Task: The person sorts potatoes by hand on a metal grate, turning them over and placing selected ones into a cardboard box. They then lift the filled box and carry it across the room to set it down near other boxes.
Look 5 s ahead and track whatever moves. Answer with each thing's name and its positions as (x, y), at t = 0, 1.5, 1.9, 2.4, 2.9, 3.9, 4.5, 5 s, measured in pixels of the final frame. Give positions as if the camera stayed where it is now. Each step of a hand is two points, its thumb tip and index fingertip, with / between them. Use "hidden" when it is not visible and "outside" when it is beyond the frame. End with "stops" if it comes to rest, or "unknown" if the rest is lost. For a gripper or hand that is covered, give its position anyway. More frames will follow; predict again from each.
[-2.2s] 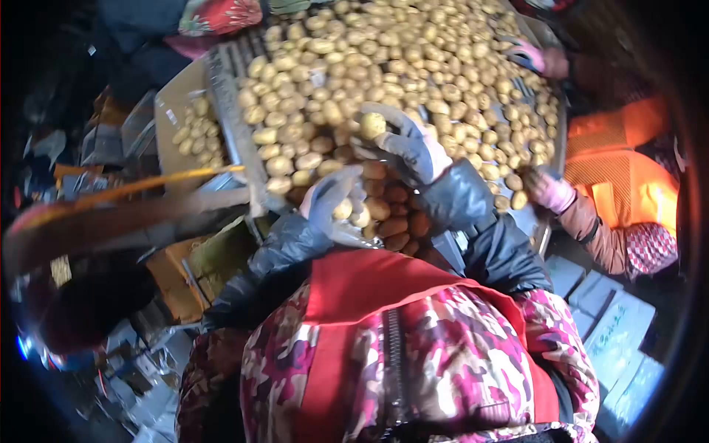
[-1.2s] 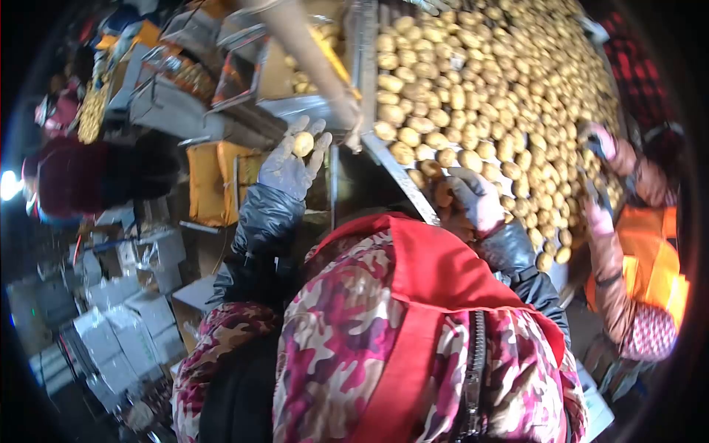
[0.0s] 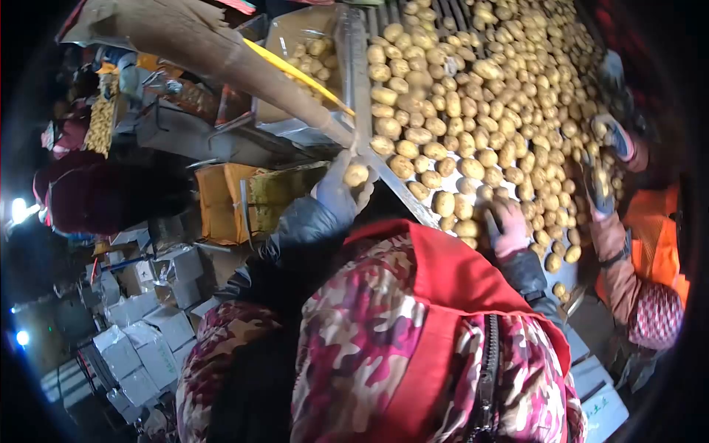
few yellow potatoes: (356, 175) (444, 189) hidden hidden hidden hidden hidden hidden
handful of potatoes: hidden hidden hidden hidden hidden hidden (522, 227) (546, 333)
left hand: (344, 147)/(369, 157) (450, 172)/(444, 189) (467, 185)/(463, 199) (478, 167)/(482, 185) (481, 184)/(488, 192) (470, 184)/(478, 186) (516, 231)/(538, 208) (490, 208)/(514, 194)
right hand: (481, 206)/(481, 193) (488, 149)/(496, 130) (523, 112)/(521, 105) (500, 123)/(503, 113) (490, 122)/(486, 106) (499, 63)/(493, 55) (534, 221)/(525, 208) (556, 338)/(555, 326)

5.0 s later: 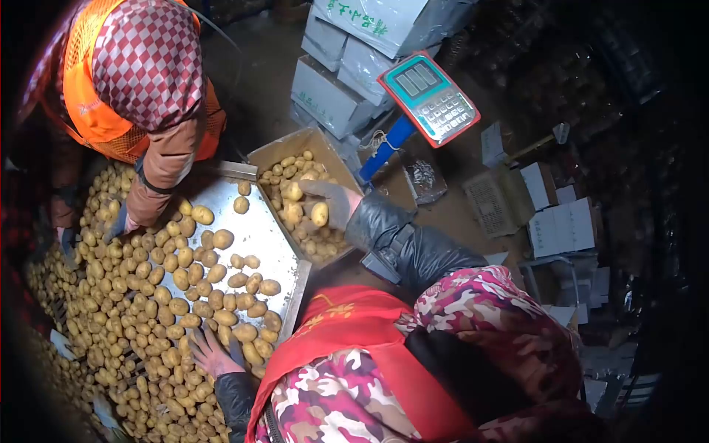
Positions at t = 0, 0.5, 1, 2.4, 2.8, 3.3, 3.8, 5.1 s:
left hand: (231, 339)/(204, 326) (230, 344)/(200, 330) (233, 345)/(201, 330) (238, 343)/(213, 336) (262, 348)/(234, 350) (288, 359)/(263, 361) (262, 339)/(239, 334) (260, 342)/(241, 342)
right hand: (305, 186)/(294, 190) (241, 266)/(238, 254) (247, 221)/(246, 205) (386, 220)/(385, 219) (392, 227)/(391, 227) (383, 214)/(381, 213) (383, 191)/(377, 187) (352, 229)/(342, 229)

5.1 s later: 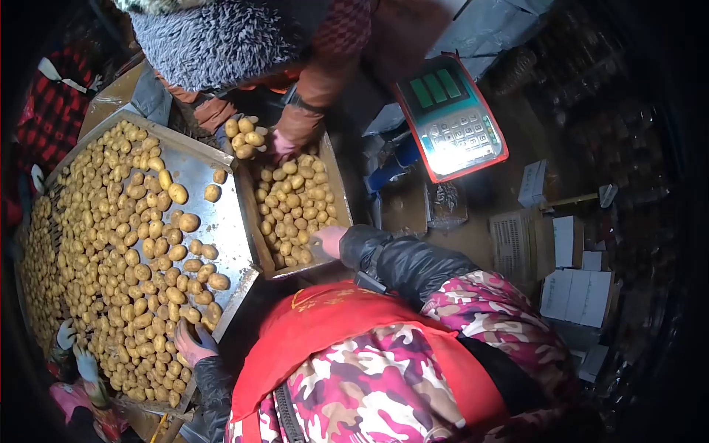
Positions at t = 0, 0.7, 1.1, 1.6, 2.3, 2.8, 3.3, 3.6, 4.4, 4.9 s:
right hand: (319, 244)/(311, 241) (315, 252)/(318, 251) (319, 253)/(322, 252) (326, 253)/(327, 254) (308, 229)/(317, 215) (310, 280)/(306, 265) (317, 261)/(316, 253) (302, 234)/(304, 213) (306, 247)/(307, 233) (261, 240)/(263, 210)

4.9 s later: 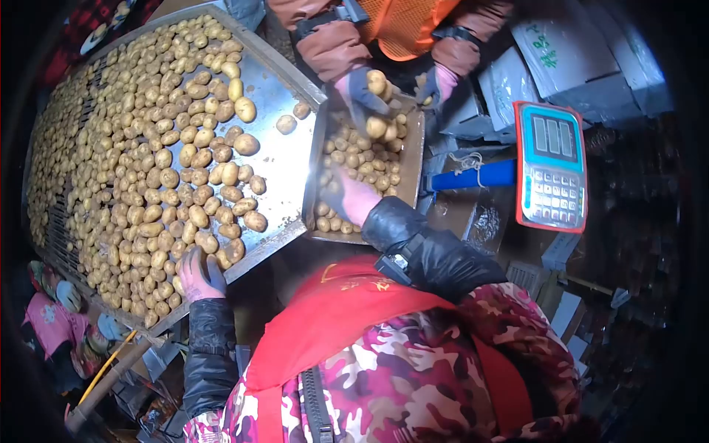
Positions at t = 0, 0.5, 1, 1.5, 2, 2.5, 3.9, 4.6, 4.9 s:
cardboard box of potatoes: (368, 166) (368, 166) (368, 166) (368, 166) (368, 166) (357, 174) (339, 182) (359, 221) (359, 221)
clear plastic box liner: (371, 164) (371, 164) (371, 164) (371, 164) (371, 164) (371, 164) (332, 169) (344, 237) (344, 237)
left hand: (210, 260)/(198, 247) (210, 260)/(199, 248) (207, 259)/(197, 249) (210, 260)/(198, 248) (212, 259)/(200, 246) (212, 259)/(199, 248) (363, 239)/(359, 218) (366, 299)/(357, 295) (366, 294)/(354, 288)
right hand: (325, 197)/(335, 165) (368, 229)/(372, 227) (406, 188)/(429, 167) (372, 225)/(374, 212) (368, 171)/(368, 151) (349, 244)/(350, 237) (361, 105)/(360, 76) (371, 214)/(355, 206) (399, 97)/(391, 92)

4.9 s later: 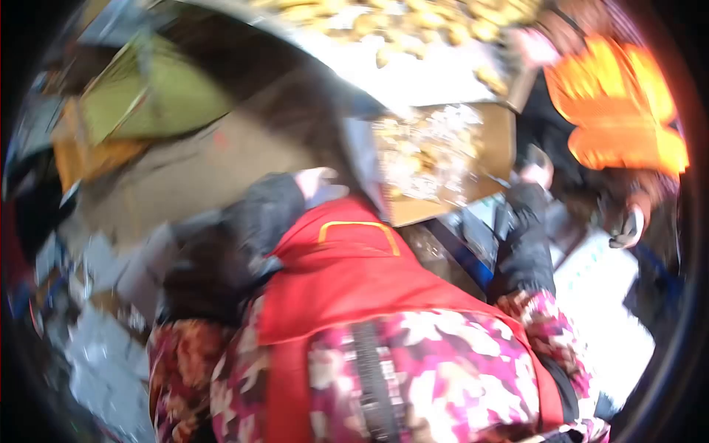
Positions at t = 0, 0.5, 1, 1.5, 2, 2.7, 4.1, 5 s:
cardboard box of potatoes: (434, 161) (437, 159) (424, 162) (312, 197) (151, 304) (97, 349) (120, 323) (118, 314)
clear plastic box liner: (429, 153) (434, 151) (422, 156) (300, 204) (145, 319) (94, 359) (121, 335) (114, 329)
left hand: (345, 193)/(331, 177) (390, 194)/(372, 186) (360, 194)/(354, 196) (261, 246)/(259, 246) (166, 374)/(167, 370) (132, 410)/(136, 411) (154, 378)/(148, 380) (134, 357)/(132, 355)
right hand: (521, 156)/(521, 148) (492, 144)/(496, 145) (507, 155)/(509, 158) (355, 171)/(357, 164) (169, 222)/(170, 207) (61, 297)/(59, 286) (85, 326)/(81, 314) (133, 301)/(140, 285)

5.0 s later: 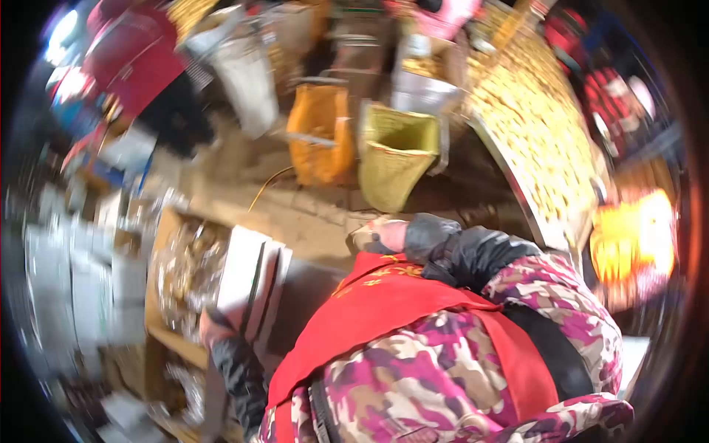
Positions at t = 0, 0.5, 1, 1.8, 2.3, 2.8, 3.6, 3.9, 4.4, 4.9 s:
left hand: (218, 310)/(210, 306) (252, 261)/(239, 261) (434, 179)/(435, 165) (516, 104)/(518, 100) (509, 89)/(509, 87) (500, 98)/(500, 98) (472, 96)/(473, 89) (518, 92)/(515, 86) (499, 77)/(495, 71) (520, 97)/(520, 88)
right hand: (365, 250)/(374, 247) (481, 198)/(484, 197) (537, 196)/(542, 194) (537, 195)/(542, 190) (537, 194)/(542, 189) (530, 205)/(535, 198) (538, 172)/(540, 177) (538, 179)/(541, 180) (539, 178)/(542, 177) (533, 189)/(537, 187)

